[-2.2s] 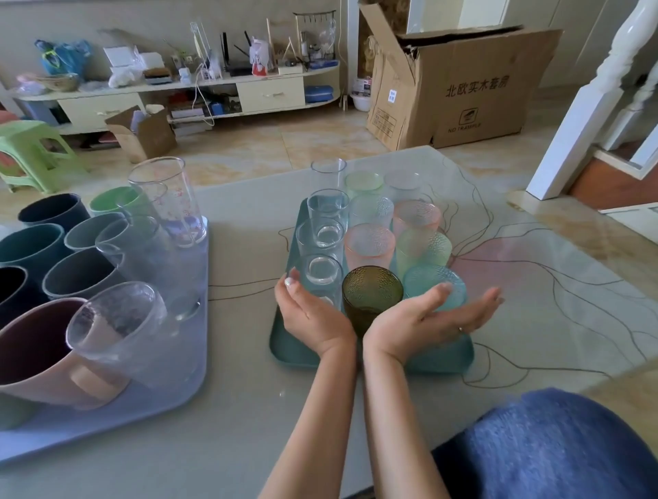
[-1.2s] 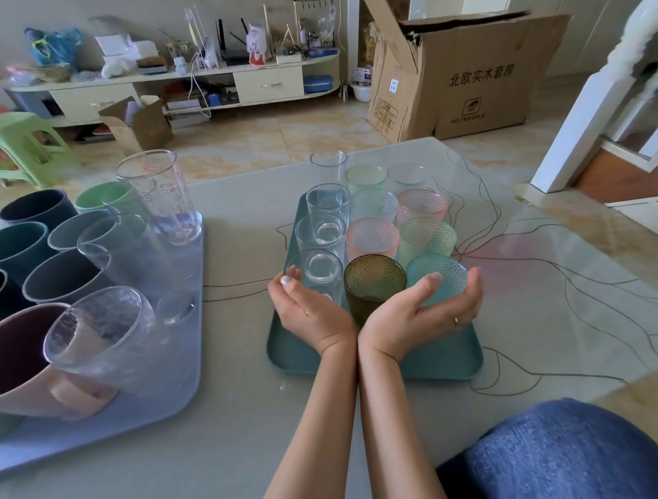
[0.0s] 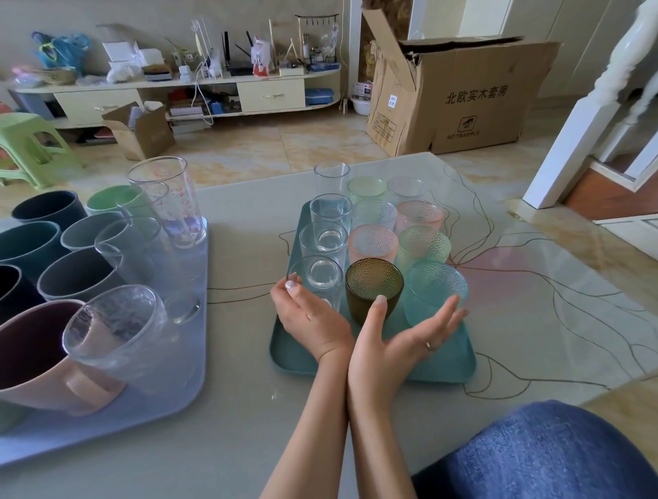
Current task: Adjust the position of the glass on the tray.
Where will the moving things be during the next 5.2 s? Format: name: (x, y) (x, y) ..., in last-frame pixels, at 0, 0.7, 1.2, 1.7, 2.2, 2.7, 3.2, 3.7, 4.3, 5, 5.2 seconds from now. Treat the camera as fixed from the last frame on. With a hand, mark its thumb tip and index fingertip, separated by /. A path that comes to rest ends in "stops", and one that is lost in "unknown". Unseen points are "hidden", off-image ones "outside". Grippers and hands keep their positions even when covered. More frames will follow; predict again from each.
dark amber textured glass: (373, 288) (373, 288) (373, 288) (373, 288) (373, 288) (373, 288) (373, 288) (373, 288) (373, 288) (368, 301) (373, 300)
turquoise textured glass: (434, 291) (431, 291) (434, 306) stops
small clear glass: (319, 286) (319, 285) (315, 291) (315, 291) (315, 291) (315, 291) (315, 291) (315, 291) (318, 295) stops
light green textured glass: (423, 248) (423, 248) (423, 248) (423, 248) (423, 248) (423, 248) (423, 248) (423, 252) (426, 258) (429, 269) (429, 269)
left hand: (287, 286)/(297, 276) (289, 284)/(299, 273) (252, 236)/(270, 227) (293, 155)/(325, 172) (320, 154)/(354, 185) (290, 183)/(312, 186) (307, 203)/(332, 209) (307, 233)/(333, 239) (311, 256)/(312, 248) (307, 273)/(316, 279) (290, 253)/(303, 256)
right hand: (382, 296)/(452, 293) (383, 296)/(454, 293) (504, 237)/(502, 222) (438, 163)/(408, 176) (405, 171)/(381, 188) (460, 176)/(430, 180) (442, 173)/(431, 185) (434, 257)/(425, 257) (441, 247)/(451, 244) (353, 313)/(355, 303) (397, 234)/(384, 235)

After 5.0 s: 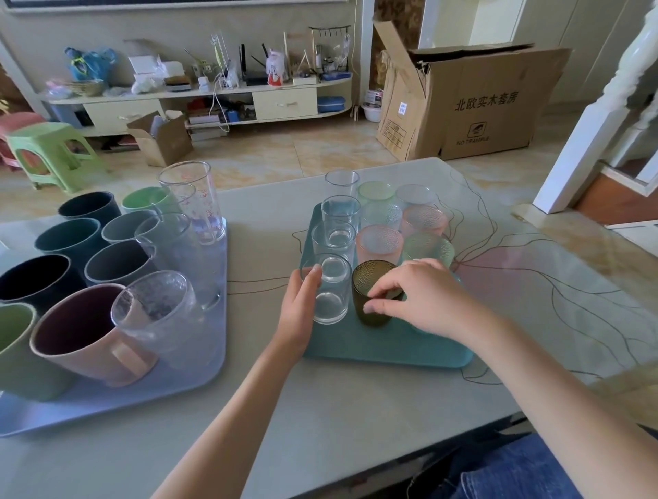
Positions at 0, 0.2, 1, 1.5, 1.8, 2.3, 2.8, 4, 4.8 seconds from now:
left hand: (317, 266)/(325, 272) (302, 247)/(313, 250) (315, 235)/(325, 231) (333, 202)/(338, 199) (353, 208)/(355, 214) (352, 215)/(351, 222) (345, 180)/(343, 172) (340, 183)/(340, 166) (292, 258)/(290, 266)
right hand: (358, 299)/(361, 293) (399, 230)/(388, 231) (379, 244)/(375, 247) (419, 245)/(417, 250) (411, 242)/(415, 250) (427, 218)/(414, 224) (419, 192)/(406, 193) (406, 180)/(406, 184) (460, 269)/(477, 280)

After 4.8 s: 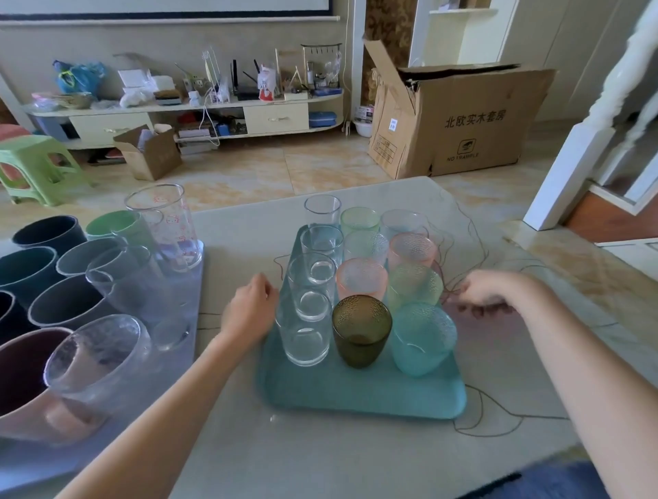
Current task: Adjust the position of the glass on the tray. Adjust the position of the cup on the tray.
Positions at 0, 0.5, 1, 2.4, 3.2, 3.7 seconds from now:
teal tray: (361, 331) (364, 326) (388, 284) (359, 289) stops
lavender tray: (95, 365) (95, 365) (95, 365) (95, 365) (156, 358) (186, 356)
left hand: (270, 288)/(268, 296) (272, 314)/(276, 330) (309, 292)/(310, 302) outside (5, 412)/(31, 390) (35, 401)/(48, 408)
right hand: (449, 299)/(467, 312) (458, 365)/(466, 369) (472, 290)/(473, 303) (189, 341)/(197, 367) (226, 351)/(212, 348) (264, 352)/(262, 357)

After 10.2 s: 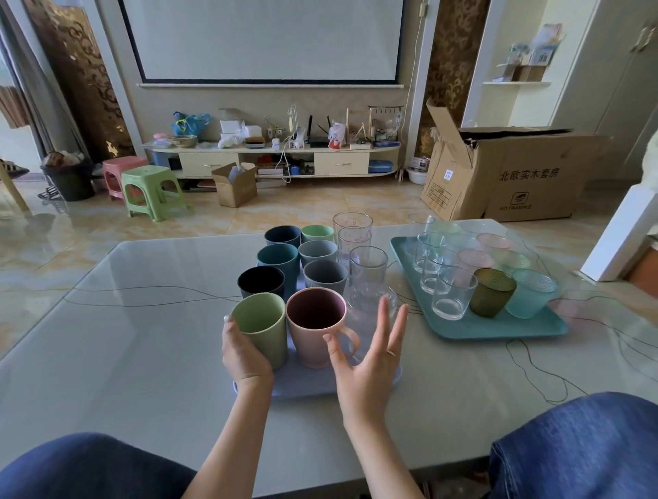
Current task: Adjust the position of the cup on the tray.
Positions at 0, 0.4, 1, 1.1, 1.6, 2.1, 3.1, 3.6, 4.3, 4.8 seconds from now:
pink mug with handle: (317, 324) (314, 326) (316, 330) (316, 330) (316, 330) (312, 333) (321, 332) (308, 334) (321, 334) (326, 334)
dark gray ribbed cup: (325, 275) (325, 275) (325, 275) (325, 275) (325, 275) (325, 275) (311, 278) (320, 279) stops
left hand: (228, 315)/(242, 311) (234, 311)/(246, 308) (236, 315)/(246, 315) (237, 315)/(247, 316) (237, 315)/(247, 316) (238, 316)/(249, 318) (220, 281)/(255, 280) (224, 301)/(258, 303) (240, 303)/(259, 305) (238, 306)/(260, 307)
right hand: (328, 331)/(384, 297) (330, 329)/(326, 329) (365, 318)/(368, 316) (367, 318)/(371, 319) (342, 331)/(340, 317) (317, 323)/(322, 327) (318, 282)/(307, 281) (297, 317)/(304, 325) (314, 345)/(324, 351) (366, 310)/(411, 269)

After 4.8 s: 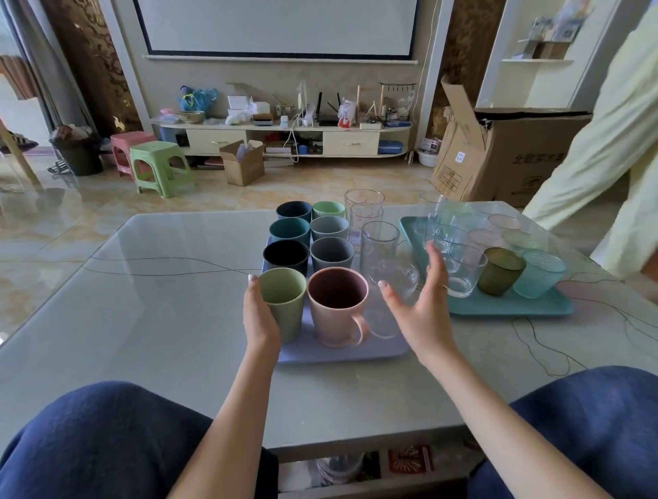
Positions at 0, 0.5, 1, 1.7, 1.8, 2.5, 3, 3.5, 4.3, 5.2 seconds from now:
left hand: (253, 276)/(273, 278) (257, 284)/(274, 282) (257, 288)/(273, 288) (263, 284)/(276, 284) (269, 285)/(276, 284) (275, 285)/(272, 285) (236, 242)/(224, 239) (267, 252)/(269, 249) (268, 253)/(268, 251) (268, 215)/(271, 218)
right hand: (378, 282)/(424, 244) (380, 301)/(400, 267) (378, 300)/(402, 269) (370, 303)/(372, 272) (357, 314)/(354, 301) (350, 319)/(350, 307) (374, 234)/(397, 208) (354, 237)/(364, 212) (325, 246)/(328, 262) (326, 214)/(320, 217)

